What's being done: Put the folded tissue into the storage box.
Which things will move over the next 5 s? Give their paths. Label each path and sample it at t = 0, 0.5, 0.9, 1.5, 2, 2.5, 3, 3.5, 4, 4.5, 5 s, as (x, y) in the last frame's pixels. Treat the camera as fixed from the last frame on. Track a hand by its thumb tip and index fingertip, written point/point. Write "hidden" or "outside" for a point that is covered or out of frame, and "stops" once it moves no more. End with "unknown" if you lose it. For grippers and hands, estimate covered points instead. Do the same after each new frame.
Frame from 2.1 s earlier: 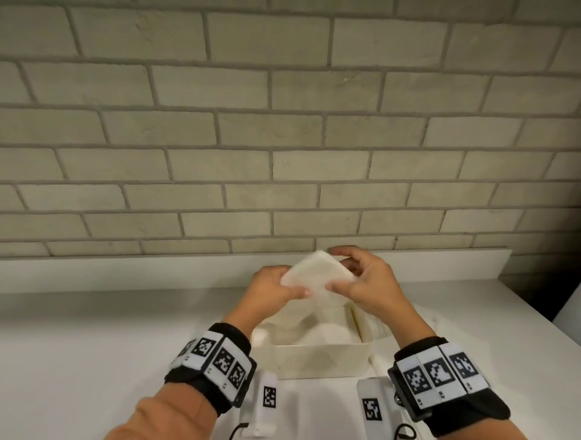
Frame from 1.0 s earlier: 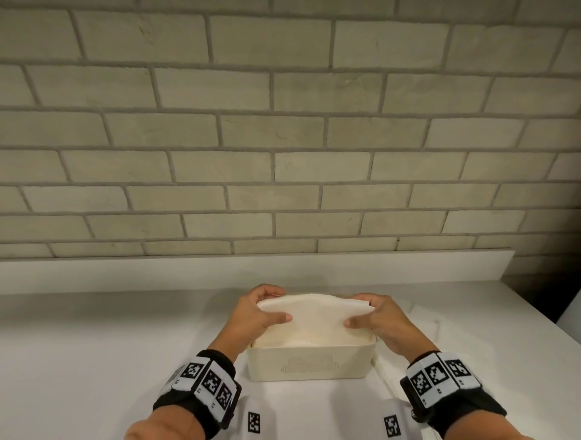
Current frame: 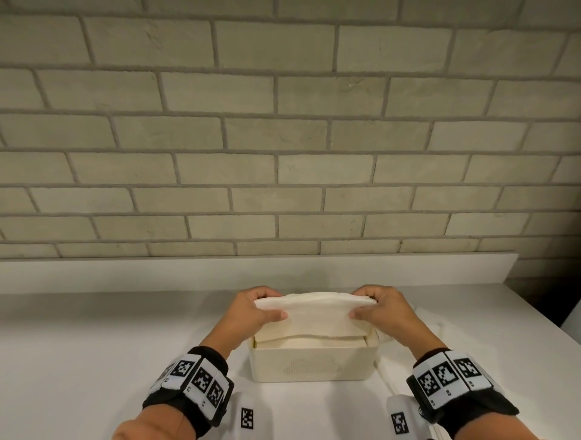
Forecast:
stack of white folded tissues: (314, 316) (315, 320) (313, 320) (313, 332) (296, 321) stops
left hand: (286, 318)/(283, 304) (283, 320)/(281, 301) (273, 307)/(253, 289) (265, 317)/(262, 313) (355, 336)/(355, 334) outside outside outside outside (445, 428)/(443, 413) (369, 381)/(369, 382)
right hand: (351, 317)/(348, 306) (353, 320)/(350, 299) (343, 299)/(356, 283) (355, 317)/(353, 310) (452, 331)/(451, 325) outside outside outside outside outside/(513, 426) (372, 430)/(418, 383)

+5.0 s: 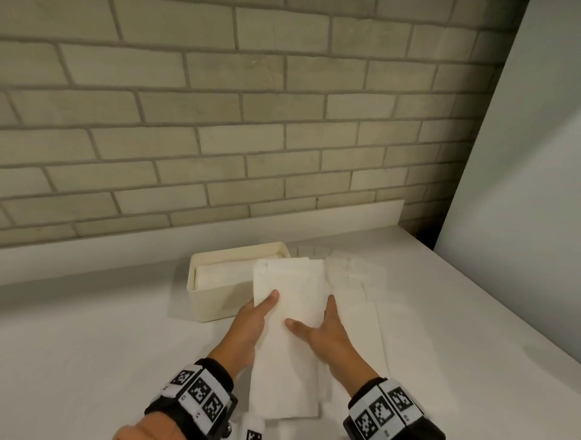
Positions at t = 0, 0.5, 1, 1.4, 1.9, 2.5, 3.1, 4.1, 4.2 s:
stack of white folded tissues: (288, 336) (268, 341) (260, 301) (243, 240) (241, 260) (243, 255) (241, 260) (237, 232) (241, 239)
left hand: (280, 289)/(284, 294) (271, 298)/(271, 294) (230, 272)/(226, 262) (208, 246)/(197, 232) (222, 257)/(210, 240) (225, 254)/(218, 243) (219, 257)/(212, 246) (213, 237)/(209, 226) (210, 248)/(202, 236)
right hand: (281, 316)/(321, 290) (255, 309)/(270, 290) (286, 324)/(294, 312) (272, 230)/(279, 220) (264, 258)/(264, 240) (260, 253)/(261, 230) (262, 261)/(262, 240) (266, 241)/(271, 233) (272, 239)/(276, 231)

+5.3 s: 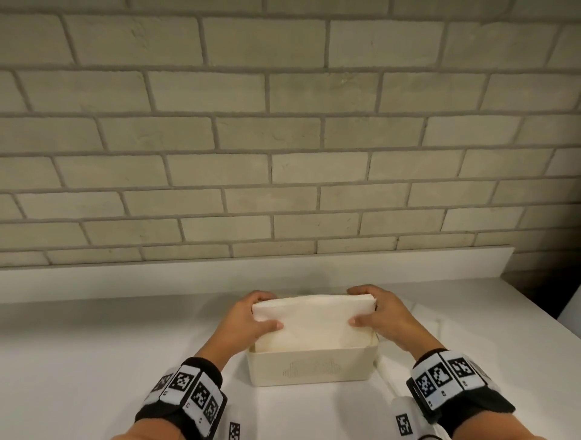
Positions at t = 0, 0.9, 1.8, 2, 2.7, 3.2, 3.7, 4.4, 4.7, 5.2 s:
stack of white folded tissues: (314, 322) (308, 332) (296, 323) (296, 323) (296, 323) (296, 323) (296, 323) (296, 323) hidden hidden
stack of white folded tissues: hidden hidden outside outside outside outside (478, 439) (355, 387) (321, 353) (306, 323)
left hand: (282, 323)/(278, 299) (257, 320)/(261, 316) (398, 377)/(390, 366) outside/(428, 435) outside (510, 431)/(506, 420) (431, 357)/(447, 370) (351, 326)/(357, 328) (312, 310)/(320, 303) (276, 311)/(257, 284)
right hand: (348, 324)/(346, 295) (355, 313)/(347, 310) (493, 391)/(502, 384) outside outside outside (463, 402)/(445, 383) (325, 357)/(344, 322) (330, 380)/(327, 320) (338, 314)/(341, 290)

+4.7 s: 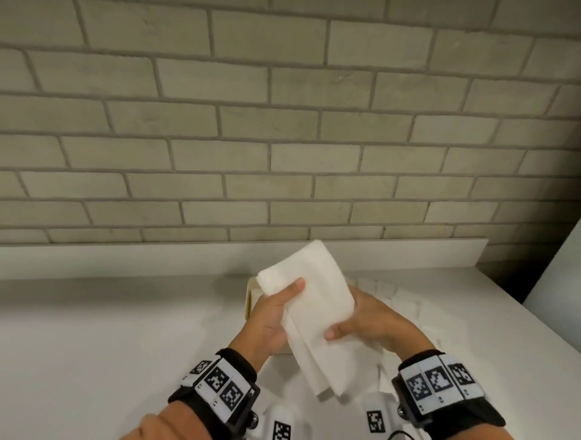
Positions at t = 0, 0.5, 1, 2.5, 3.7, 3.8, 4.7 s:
stack of white folded tissues: (314, 318) (301, 296) (306, 285) (307, 288) (304, 304) (304, 304) (299, 305)
left hand: (307, 283)/(313, 279) (272, 287)/(255, 263) (279, 281)/(273, 272) (276, 292)/(271, 278) (263, 291)/(262, 285) (257, 295)/(259, 291) (414, 378)/(395, 355)
right hand: (321, 342)/(319, 294) (328, 290)/(332, 269) (332, 291)/(336, 277) (340, 279)/(342, 271) (339, 291)/(340, 283) (345, 295)/(339, 289) (469, 371)/(477, 373)

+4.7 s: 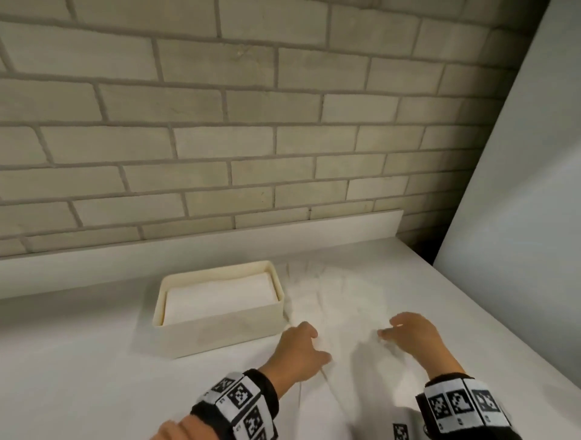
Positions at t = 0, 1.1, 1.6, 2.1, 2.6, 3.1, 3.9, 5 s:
stack of white folded tissues: (354, 354) (369, 363) (375, 362) (364, 376) (361, 357) (341, 342) (234, 269) (226, 285)
left hand: (331, 349)/(317, 330) (380, 363)/(354, 338) (365, 355)/(349, 336) (348, 356)/(335, 346) (341, 323)/(335, 316) (335, 308)/(332, 306) (202, 278)/(191, 260) (194, 283)/(181, 262)
right hand: (380, 332)/(388, 333) (377, 381)/(400, 364) (383, 354)/(393, 344) (362, 377)/(362, 360) (362, 345)/(358, 331) (334, 319)/(349, 303) (272, 264)/(276, 252) (252, 282)/(259, 268)

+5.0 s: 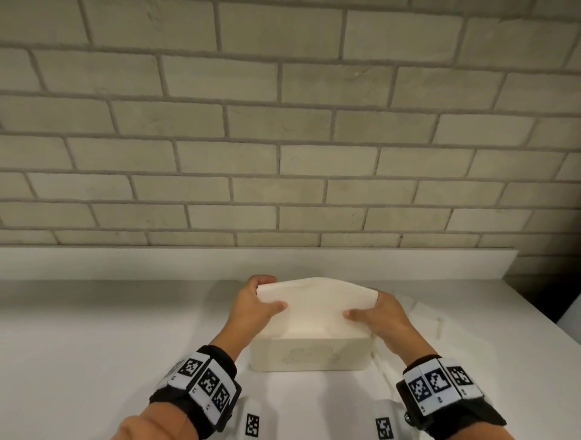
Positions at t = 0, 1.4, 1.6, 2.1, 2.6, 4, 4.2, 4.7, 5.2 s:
stack of white folded tissues: (316, 308) (315, 308) (315, 300) (315, 315) (330, 322) stops
stack of white folded tissues: hidden hidden hidden hidden hidden (463, 418) (467, 422) (474, 416) (440, 386)
left hand: (286, 301)/(275, 277) (286, 310)/(277, 286) (282, 303)/(270, 276) (275, 302)/(264, 265) (275, 324)/(286, 313) (428, 398)/(427, 370) (419, 400)/(415, 380) (440, 404)/(437, 388) (429, 363)/(428, 370)
right hand: (343, 310)/(350, 295) (341, 314)/(346, 296) (344, 307)/(347, 289) (349, 301)/(356, 274) (366, 306)/(364, 296) (497, 411)/(503, 407) (503, 428)/(501, 430) (492, 412)/(483, 402) (459, 389)/(442, 354)

